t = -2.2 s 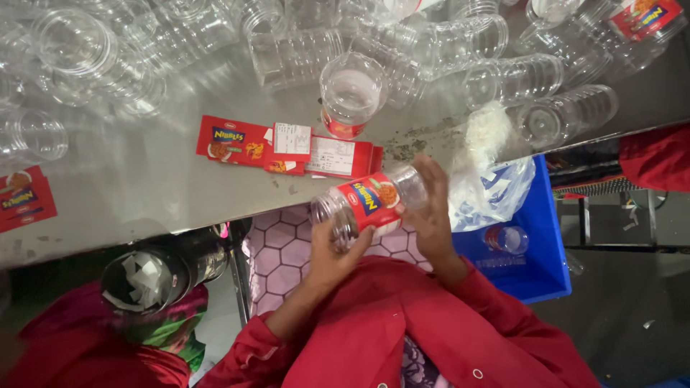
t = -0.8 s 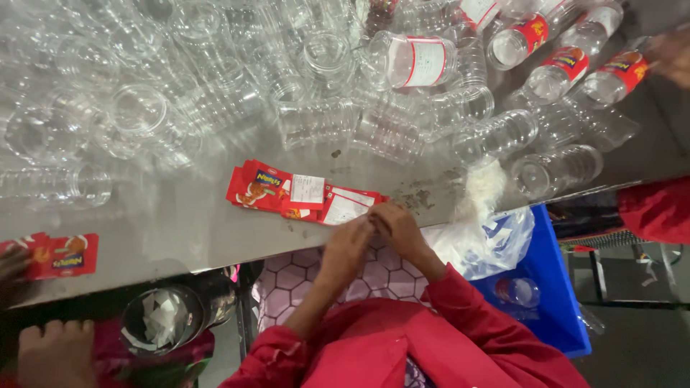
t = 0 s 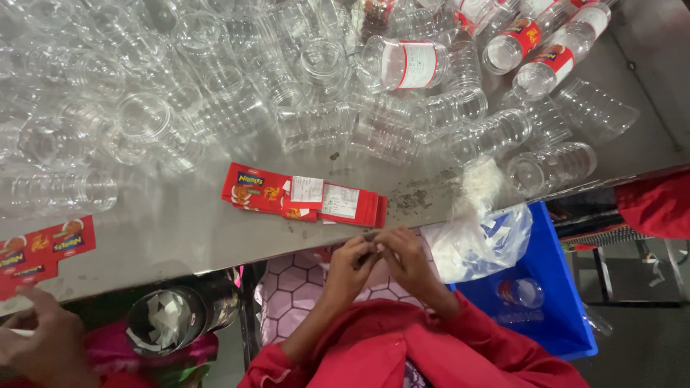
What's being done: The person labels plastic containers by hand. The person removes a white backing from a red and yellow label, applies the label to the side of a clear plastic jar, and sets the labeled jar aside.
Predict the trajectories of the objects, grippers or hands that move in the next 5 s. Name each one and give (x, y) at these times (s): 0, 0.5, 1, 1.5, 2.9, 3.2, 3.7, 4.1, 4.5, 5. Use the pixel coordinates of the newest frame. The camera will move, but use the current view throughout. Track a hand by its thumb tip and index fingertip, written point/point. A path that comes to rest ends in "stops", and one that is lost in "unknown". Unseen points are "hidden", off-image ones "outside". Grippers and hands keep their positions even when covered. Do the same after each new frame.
clear plastic jar: (385, 131) (385, 131) (385, 131) (385, 131) (383, 129) (375, 174) (371, 274) (364, 279) (379, 252) (373, 226)
red and yellow label: (369, 242) (379, 262) (305, 233) (372, 254) (410, 277) (417, 276) (410, 252) (370, 280) (370, 250) (368, 230)
left hand: (380, 254)/(376, 247) (376, 259)/(371, 253) (252, 226)/(244, 218) (371, 249)/(371, 240) (386, 169)/(391, 136) (379, 190)/(401, 156) (370, 268)/(354, 237) (362, 297)/(355, 250) (357, 264)/(354, 245) (359, 268)/(358, 249)
right hand: (383, 245)/(381, 242) (416, 214)/(406, 222) (379, 260)/(374, 251) (385, 235)/(382, 238) (424, 258)/(412, 253) (430, 258)/(419, 255) (409, 252)/(410, 239) (389, 272)/(397, 266) (392, 269)/(396, 245) (399, 277)/(410, 262)

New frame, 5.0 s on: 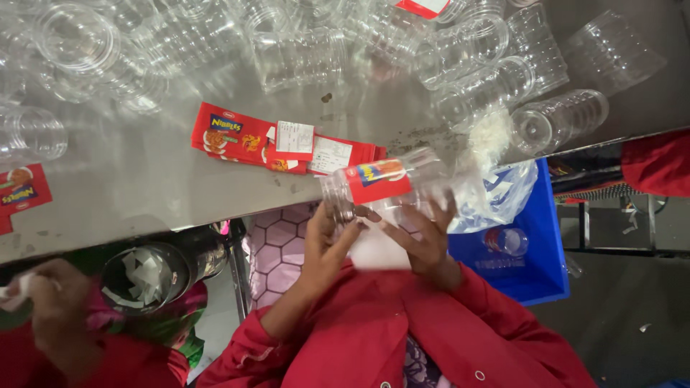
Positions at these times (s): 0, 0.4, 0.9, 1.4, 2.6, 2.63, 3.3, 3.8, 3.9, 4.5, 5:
clear plastic jar: (386, 189) (375, 203) (641, 7) outside outside outside hidden hidden hidden hidden hidden
red and yellow label: (377, 192) (377, 201) outside outside outside outside hidden hidden hidden hidden hidden
red and yellow label: hidden hidden hidden (294, 144) (365, 206) (365, 206) (313, 198) (375, 222) (376, 217) (364, 212) (381, 226)
left hand: (354, 225)/(353, 204) (364, 241)/(358, 238) (336, 179)/(346, 151) (344, 177)/(349, 161) (383, 212)/(381, 202) (383, 212)/(381, 203) (290, 193)/(280, 183) (343, 207)/(344, 179) (350, 212)/(344, 178) (386, 233)/(387, 226) (397, 243)/(392, 234)
right hand: (396, 235)/(411, 221) (403, 216)/(428, 187) (496, 113)/(575, 89) (357, 183)/(356, 171) (386, 203)/(386, 199) (387, 203)/(386, 200) (382, 225)/(376, 223) (409, 203)/(416, 200) (418, 201)/(425, 198) (394, 225)/(391, 215) (413, 223)/(406, 226)

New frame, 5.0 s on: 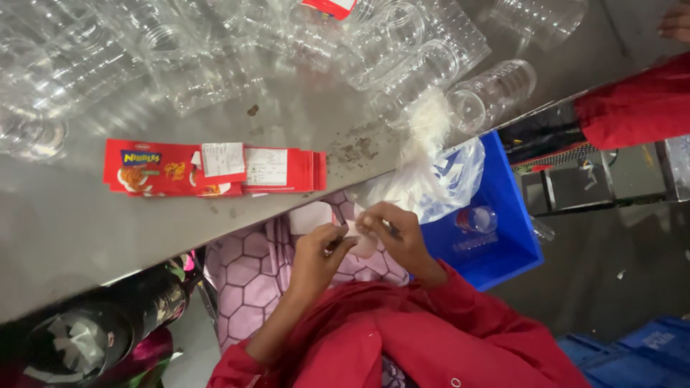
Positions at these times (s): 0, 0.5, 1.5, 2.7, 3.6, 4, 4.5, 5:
clear plastic jar: (219, 84) (219, 84) (247, 134) (303, 292) (304, 238) (513, 34) hidden hidden
red and yellow label: (336, 228) (363, 223) (375, 248) (344, 284) (335, 225) hidden hidden hidden
red and yellow label: hidden hidden hidden hidden hidden hidden (239, 167) (342, 211)
left hand: (355, 242)/(349, 234) (356, 228)/(350, 221) (279, 150)/(258, 101) (325, 302)/(308, 235) (337, 269)/(323, 253) (294, 192)/(283, 158) (305, 206)/(306, 184) (336, 225)/(319, 201)
right hand: (367, 218)/(361, 223) (431, 189)/(417, 194) (371, 242)/(364, 226) (355, 258)/(361, 249) (370, 238)/(390, 180) (458, 125)/(525, 100) (313, 186)/(304, 171) (381, 198)/(379, 189)

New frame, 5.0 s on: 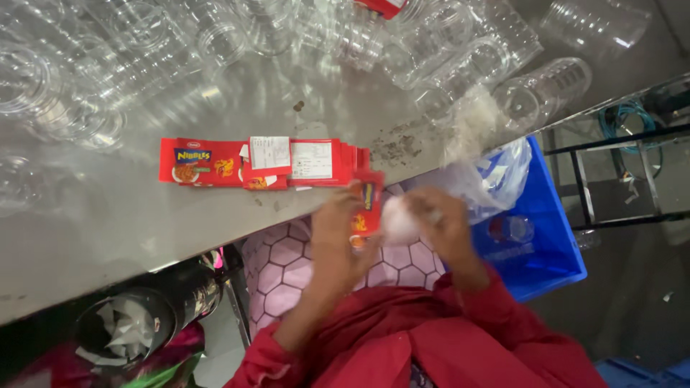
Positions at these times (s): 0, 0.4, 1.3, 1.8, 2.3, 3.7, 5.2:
clear plastic jar: hidden hidden hidden hidden hidden (391, 274) (368, 224)
red and yellow label: (377, 213) (363, 228) (340, 196) (336, 244) (374, 236) (434, 223) (371, 220)
left hand: (371, 227)/(356, 201) (381, 241)/(375, 236) (259, 215)/(222, 209) (384, 243)/(381, 235) (357, 227)/(362, 234) (374, 256)/(369, 215) (380, 259)/(373, 244)
right hand: (417, 204)/(415, 195) (386, 229)/(386, 225) (399, 221)/(393, 212) (393, 229)/(389, 222) (504, 178)/(504, 167) (443, 217)/(439, 202) (403, 234)/(418, 191)

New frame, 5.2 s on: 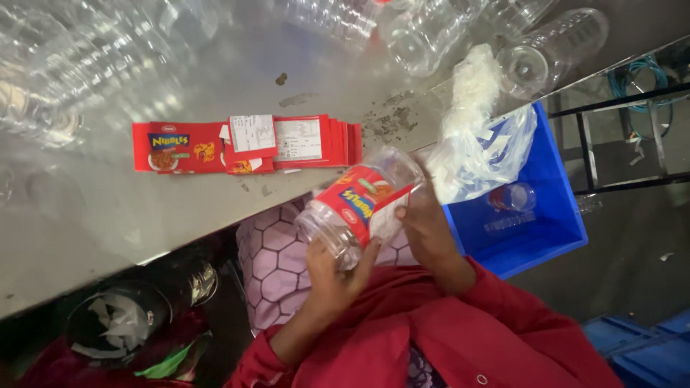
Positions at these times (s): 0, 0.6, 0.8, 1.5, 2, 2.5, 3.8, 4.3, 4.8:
clear plastic jar: (361, 207) (355, 126) (349, 92) hidden hidden hidden hidden hidden hidden
red and yellow label: (364, 203) (351, 130) (345, 96) hidden hidden hidden hidden hidden hidden
red and yellow label: hidden (403, 169) (393, 148) (461, 67) (378, 229) (365, 212) (243, 219) (316, 233) (342, 224)
left hand: (376, 243)/(367, 229) (308, 180)/(305, 138) (278, 125)/(286, 92) (275, 106)/(282, 78) (373, 224)/(370, 206) (370, 219)/(367, 210) (186, 221)/(178, 203) (378, 219)/(370, 202) (376, 217)/(373, 208)
right hand: (399, 215)/(414, 169) (404, 155)/(399, 147) (396, 123)/(391, 112) (499, 30)/(495, 37) (382, 220)/(364, 204) (373, 205)/(371, 199) (362, 248)/(358, 241) (388, 202)/(387, 198) (399, 187)/(391, 191)

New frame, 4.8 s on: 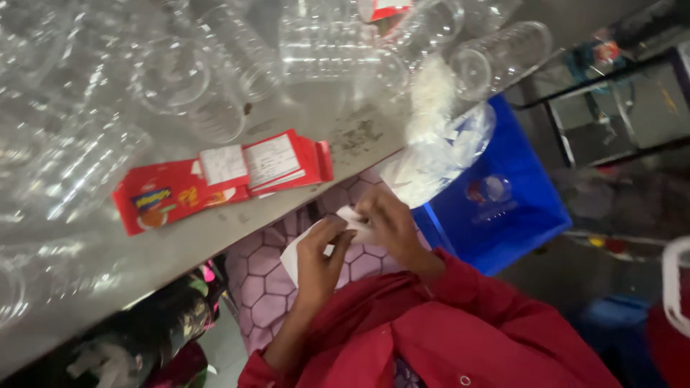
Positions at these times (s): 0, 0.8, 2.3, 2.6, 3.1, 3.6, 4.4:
red and yellow label: (318, 242) (336, 228) (348, 275) (356, 262) (346, 215) (331, 212) hidden
clear plastic jar: (189, 88) (189, 88) (346, 263) (347, 266) (340, 195) (322, 216) hidden
left hand: (350, 231)/(346, 223) (317, 218)/(324, 221) (322, 247)/(317, 214) (341, 278)/(322, 220) (328, 237)/(327, 220) (327, 258)/(318, 237) (287, 188)/(290, 166)
right hand: (369, 199)/(363, 203) (469, 144)/(468, 134) (360, 249)/(364, 235) (362, 246)/(367, 232) (369, 224)/(378, 195) (365, 229)/(370, 214) (362, 160)/(367, 127)

